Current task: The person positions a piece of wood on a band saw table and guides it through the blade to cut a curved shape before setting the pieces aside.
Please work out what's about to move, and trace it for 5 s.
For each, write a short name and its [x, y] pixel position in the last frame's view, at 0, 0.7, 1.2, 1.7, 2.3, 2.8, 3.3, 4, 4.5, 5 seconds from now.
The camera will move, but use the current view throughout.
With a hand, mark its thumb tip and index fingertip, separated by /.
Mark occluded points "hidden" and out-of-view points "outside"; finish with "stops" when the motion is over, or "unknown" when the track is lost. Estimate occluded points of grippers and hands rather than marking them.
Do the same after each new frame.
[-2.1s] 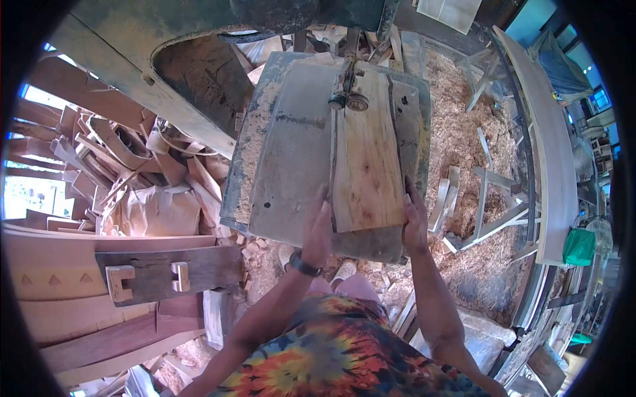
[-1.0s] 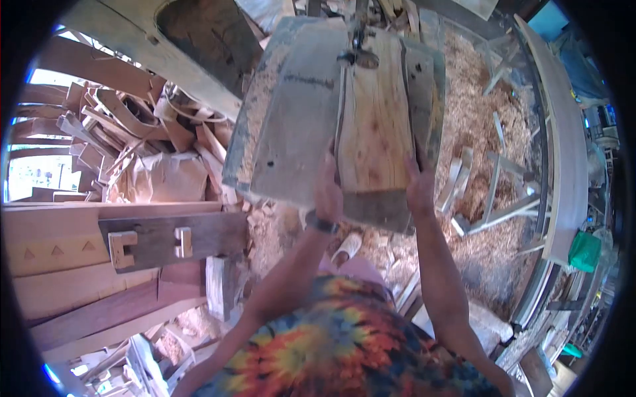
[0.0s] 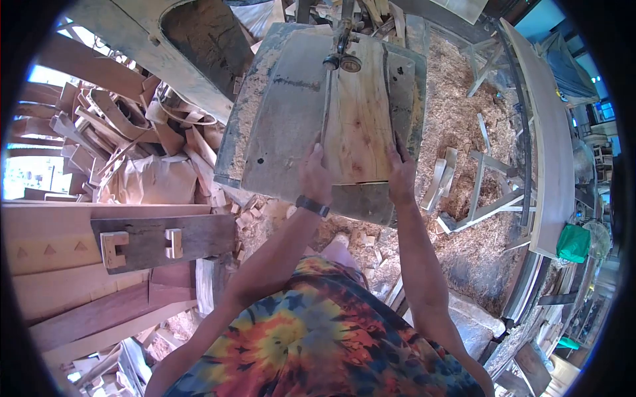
left hand: [316, 144]/[319, 131] [318, 141]/[322, 128] [319, 141]/[323, 127] [319, 138]/[323, 125] [319, 136]/[324, 125] [318, 136]/[322, 125] [318, 135]/[321, 122] [318, 131]/[321, 119] stops

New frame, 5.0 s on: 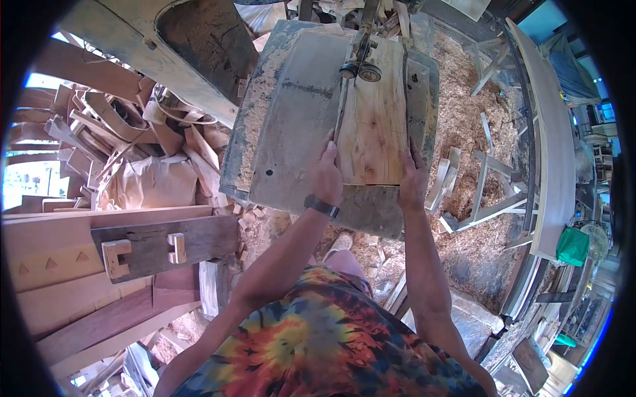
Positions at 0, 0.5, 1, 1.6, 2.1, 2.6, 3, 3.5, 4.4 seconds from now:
left hand: [330, 141]/[333, 128] [330, 138]/[333, 126] [328, 136]/[333, 124] [327, 133]/[332, 121] [327, 130]/[332, 119] [323, 130]/[329, 119] [322, 129]/[329, 118] [323, 124]/[330, 115] [322, 121]/[330, 110]

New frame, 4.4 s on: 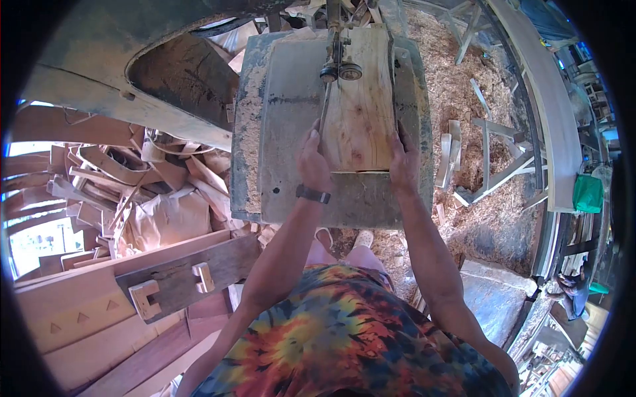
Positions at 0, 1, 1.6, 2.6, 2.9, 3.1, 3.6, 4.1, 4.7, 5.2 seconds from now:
light wooden plank with bark edges: [359, 87] [358, 85] [358, 83] [359, 81] [359, 80] [359, 78] stops
left hand: [314, 130]/[320, 117] [315, 129]/[319, 114] [316, 128]/[319, 114] [315, 124]/[319, 109] [316, 120]/[318, 108] [315, 120]/[318, 108] [314, 117]/[319, 105] [315, 115]/[319, 103] stops
right hand: [393, 132]/[398, 121] [393, 126]/[397, 116] [394, 126]/[397, 115] [395, 118]/[396, 108] [394, 118]/[394, 108] [394, 117]/[393, 107] [394, 115]/[393, 105] [393, 112]/[393, 102] stops

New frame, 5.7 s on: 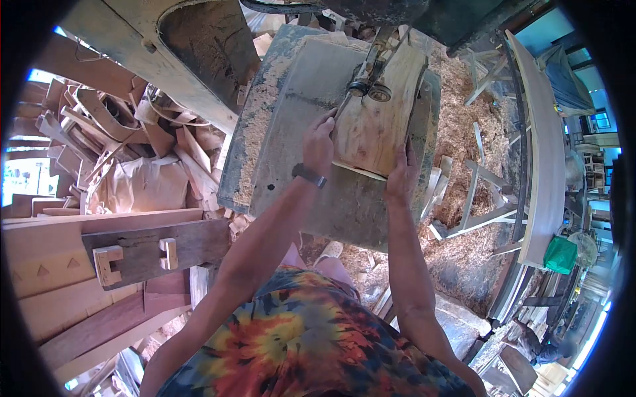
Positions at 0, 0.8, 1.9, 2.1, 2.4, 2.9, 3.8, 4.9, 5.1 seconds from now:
left hand: [330, 117]/[337, 107] [331, 114]/[338, 104] [329, 113]/[337, 103] [330, 109]/[338, 100] [330, 108]/[337, 99] [331, 106]/[339, 97] stops
right hand: [403, 144]/[403, 133] [403, 139]/[404, 129] [403, 140]/[405, 130] [402, 139]/[404, 129] [402, 138]/[405, 129] [402, 135]/[404, 126] [402, 134]/[405, 126] [403, 130]/[406, 123] [404, 129]/[406, 122]

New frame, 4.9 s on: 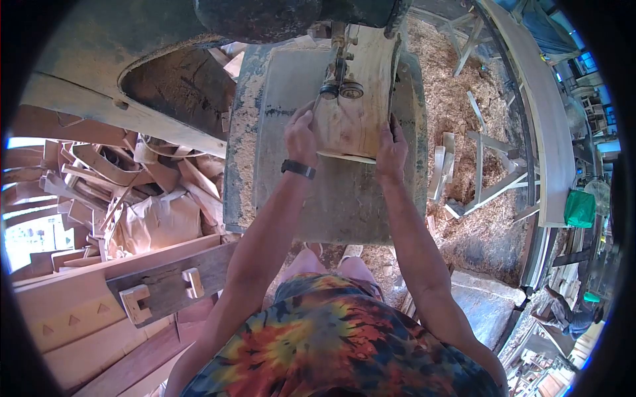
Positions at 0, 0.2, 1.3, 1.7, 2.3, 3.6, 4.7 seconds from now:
left hand: [307, 110]/[314, 99] [307, 110]/[314, 99] [308, 105]/[314, 95] [308, 105]/[314, 94] [307, 107]/[314, 96] [308, 98]/[316, 89] [309, 96]/[316, 89]

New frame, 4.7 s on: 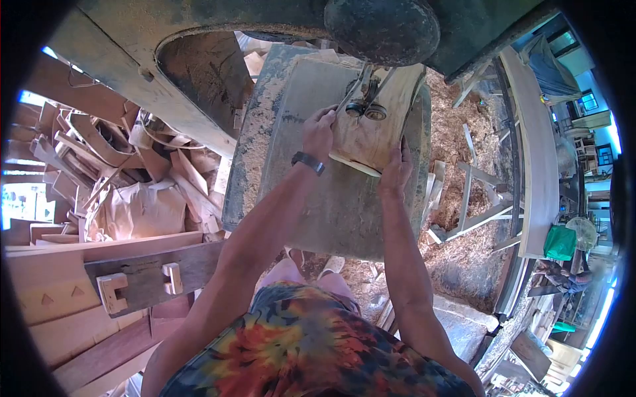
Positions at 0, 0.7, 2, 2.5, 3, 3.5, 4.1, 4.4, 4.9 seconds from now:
left hand: [332, 109]/[338, 103] [332, 106]/[337, 99] [335, 98]/[341, 94] [335, 98]/[341, 93] [337, 99]/[342, 94] [336, 98]/[342, 92] stops
right hand: [398, 141]/[398, 131] [397, 138]/[399, 128] [395, 133]/[401, 122] [393, 130]/[400, 121] [394, 130]/[399, 121] [395, 128]/[400, 118] [396, 125]/[397, 116] stops

